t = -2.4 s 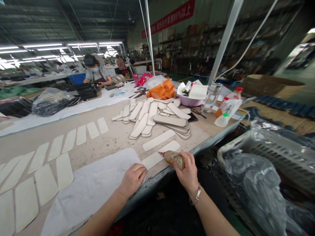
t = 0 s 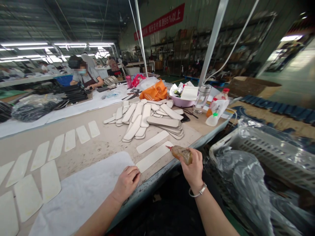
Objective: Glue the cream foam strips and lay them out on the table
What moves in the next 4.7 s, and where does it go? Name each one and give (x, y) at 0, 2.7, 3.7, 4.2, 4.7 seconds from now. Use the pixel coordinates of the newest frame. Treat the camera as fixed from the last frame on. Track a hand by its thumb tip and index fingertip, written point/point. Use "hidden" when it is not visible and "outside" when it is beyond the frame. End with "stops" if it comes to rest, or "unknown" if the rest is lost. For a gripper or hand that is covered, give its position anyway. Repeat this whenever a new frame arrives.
glue bottle with red nozzle: (181, 154) hidden (188, 156) (190, 155) (181, 159)
cream foam strip: (154, 157) (60, 174) (68, 171) stops
cream foam strip: (153, 142) (153, 142) (153, 141) (154, 140) (154, 158)
left hand: (139, 173)/(141, 173) (76, 182)/(78, 181) (141, 153)/(142, 154) (138, 150)/(139, 152) (141, 175)/(142, 176)

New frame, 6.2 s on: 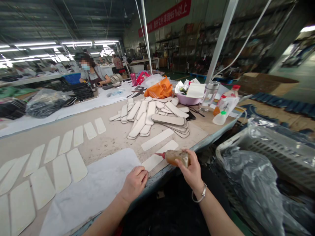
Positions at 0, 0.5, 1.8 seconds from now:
glue bottle with red nozzle: (176, 158) (166, 168) (186, 155)
right hand: (178, 159)/(183, 151) (168, 169)/(171, 159) (187, 156)/(192, 150)

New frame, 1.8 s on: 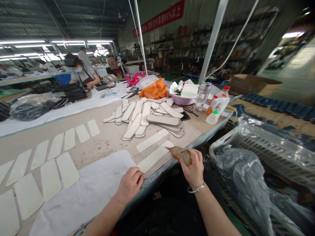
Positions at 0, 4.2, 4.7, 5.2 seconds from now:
glue bottle with red nozzle: (180, 155) hidden (174, 161) (154, 171)
cream foam strip: (154, 157) (86, 158) stops
cream foam strip: (152, 140) (152, 140) (149, 162) (147, 160)
left hand: (142, 175)/(143, 176) (141, 154)/(140, 156) (136, 176)/(137, 178) (136, 180)/(139, 180)

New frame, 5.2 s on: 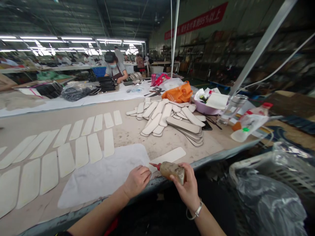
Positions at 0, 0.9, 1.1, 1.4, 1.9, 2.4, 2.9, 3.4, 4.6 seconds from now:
glue bottle with red nozzle: (171, 172) (195, 160) (192, 162) (173, 170) (174, 174) (198, 167) (178, 171) (202, 162) (203, 168)
right hand: (173, 174)/(179, 166) (196, 161)/(203, 157) (192, 165)/(199, 159) (175, 173)/(180, 164) (175, 177)/(179, 167) (199, 168)/(205, 162) (181, 172)/(185, 165) (203, 162)/(211, 159) (204, 169)/(211, 164)

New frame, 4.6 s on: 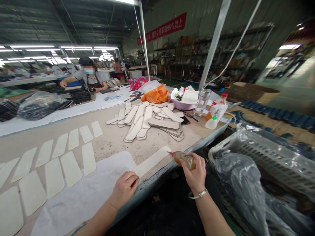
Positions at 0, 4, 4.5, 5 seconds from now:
glue bottle with red nozzle: (184, 160) hidden hidden (178, 157)
cream foam strip: (152, 161) (95, 153) (93, 153) (95, 150)
left hand: (138, 179)/(140, 179) (105, 165)/(107, 159) (99, 166)/(101, 162) (102, 166)/(106, 161)

